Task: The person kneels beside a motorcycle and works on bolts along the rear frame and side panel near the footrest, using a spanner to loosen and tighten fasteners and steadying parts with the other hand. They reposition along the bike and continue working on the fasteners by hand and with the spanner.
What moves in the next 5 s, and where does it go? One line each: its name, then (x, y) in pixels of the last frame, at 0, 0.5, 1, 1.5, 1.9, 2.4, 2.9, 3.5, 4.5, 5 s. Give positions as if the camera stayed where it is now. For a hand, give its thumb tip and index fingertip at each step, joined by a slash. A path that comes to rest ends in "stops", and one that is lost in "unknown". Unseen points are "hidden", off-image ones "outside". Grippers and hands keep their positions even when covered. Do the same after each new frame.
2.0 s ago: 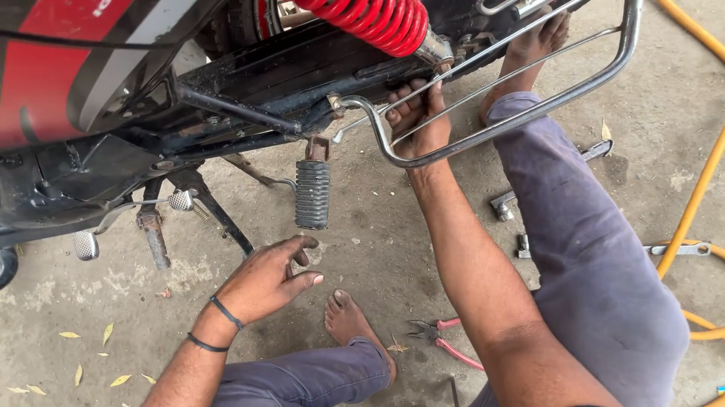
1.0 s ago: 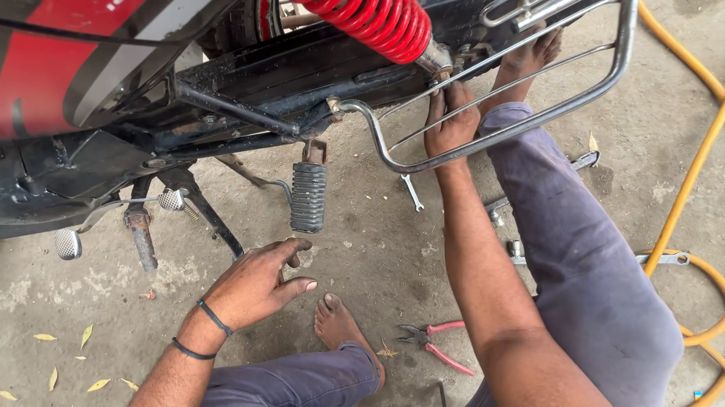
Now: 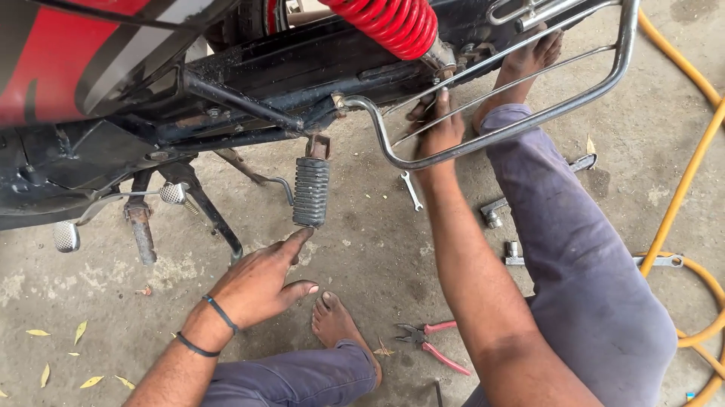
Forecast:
long silver ring spanner: hidden (510, 107) hidden hidden hidden hidden hidden (388, 122) stops
left hand: (312, 288)/(307, 225) (318, 286)/(317, 227) (297, 252)/(274, 215) (290, 249)/(263, 212) (304, 250)/(281, 217) (311, 258)/(292, 227) (312, 275)/(307, 226) (314, 281)/(308, 230) (306, 272)/(302, 224) (310, 274)/(309, 227)
right hand: (446, 89)/(427, 98) (455, 86)/(460, 73) (460, 76)/(453, 85) (445, 84)/(443, 81) (444, 85)/(434, 86) (448, 80)/(438, 74) (456, 77)/(462, 70) (447, 88)/(426, 94) (446, 83)/(443, 80) (445, 87)/(423, 95)

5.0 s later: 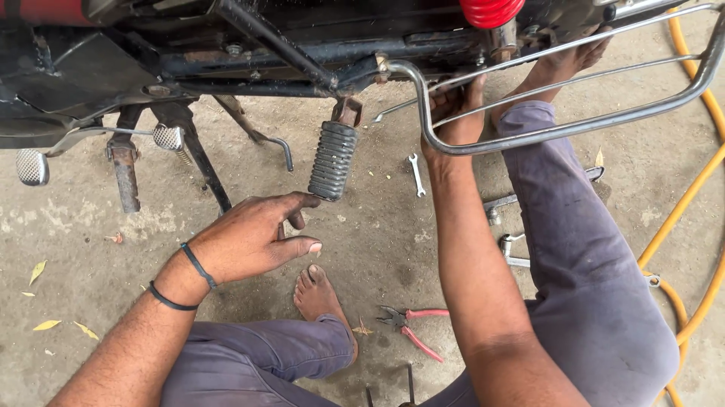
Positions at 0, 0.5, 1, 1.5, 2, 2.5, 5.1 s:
long silver ring spanner: (419, 99) (451, 108) hidden hidden hidden (393, 171) (313, 118)
left hand: (319, 249)/(321, 199) (320, 251)/(322, 198) (322, 244)/(315, 203) (315, 250)/(316, 201) (321, 226)/(305, 193) (309, 169)/(287, 162) (275, 71)/(302, 80)
right hand: (482, 73)/(457, 78) (485, 73)/(455, 84) (488, 75)/(454, 85) (489, 68)/(473, 83) (495, 62)/(482, 41) (374, 116)/(370, 129) (424, 218)/(426, 191)

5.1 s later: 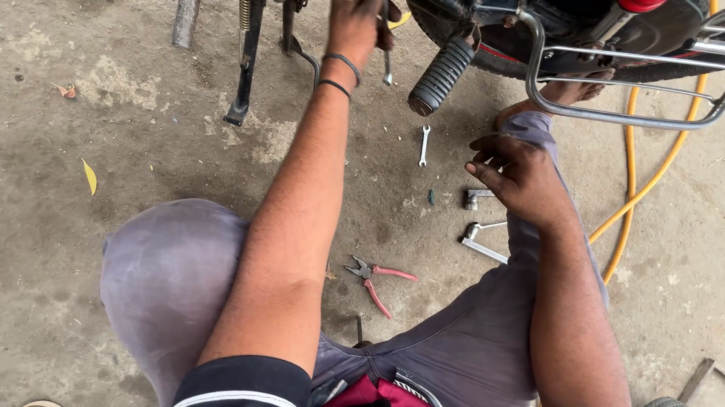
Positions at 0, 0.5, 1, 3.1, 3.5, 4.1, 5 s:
long silver ring spanner: (386, 43) (422, 23) (379, 56) hidden hidden (319, 12) (420, 6)
left hand: outside/(391, 1) outside outside unknown

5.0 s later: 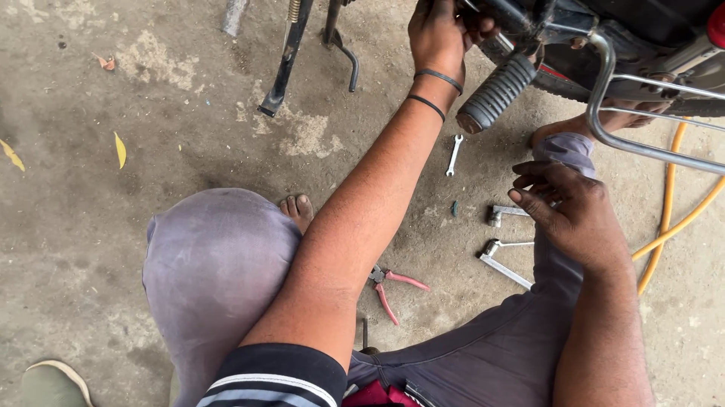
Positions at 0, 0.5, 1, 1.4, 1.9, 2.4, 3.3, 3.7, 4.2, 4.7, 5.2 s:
long silver ring spanner: (476, 14) (475, 18) (474, 21) (468, 24) (459, 26) (451, 29) (445, 43) (453, 38) (464, 30) (476, 23) (466, 34)

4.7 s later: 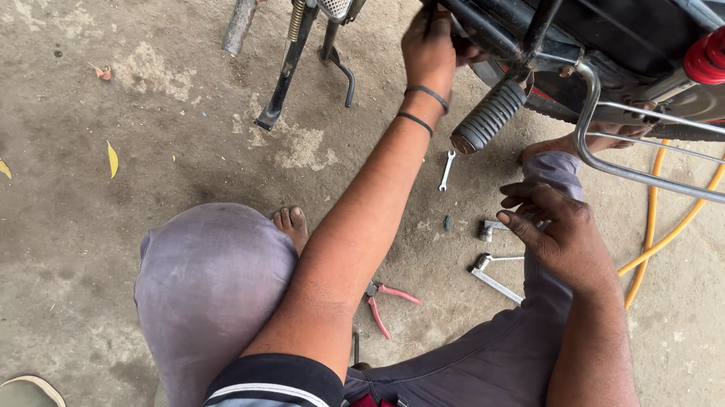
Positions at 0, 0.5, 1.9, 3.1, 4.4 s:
long silver ring spanner: (468, 47) (459, 58) (367, 17) (469, 45) hidden
left hand: outside outside/(456, 5) outside outside/(467, 9) (463, 9)/outside
right hand: (502, 217)/(505, 193) (503, 216)/(507, 191) (504, 217)/(508, 191) (504, 216)/(508, 191) (394, 47)/(388, 62)

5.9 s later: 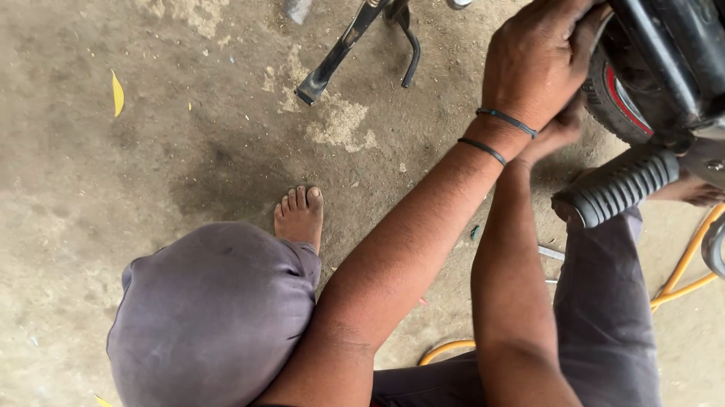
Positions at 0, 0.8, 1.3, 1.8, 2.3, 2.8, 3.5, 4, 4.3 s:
long silver ring spanner: hidden (600, 44) (591, 64) (551, 89) (621, 161) outside (722, 222) outside outside
left hand: (602, 7)/outside (587, 11)/outside (576, 8)/outside (561, 39)/(560, 24) (579, 102)/(582, 93) (566, 82)/(565, 35) (570, 94)/(562, 96) (557, 94)/(552, 95) (560, 93)/(552, 97)
right hand: (560, 81)/(560, 78) (627, 99)/(639, 121) (594, 91)/(613, 77) (538, 131)/(538, 147) (616, 164)/(587, 166) (674, 170)/(713, 179) (681, 161)/outside outside outside

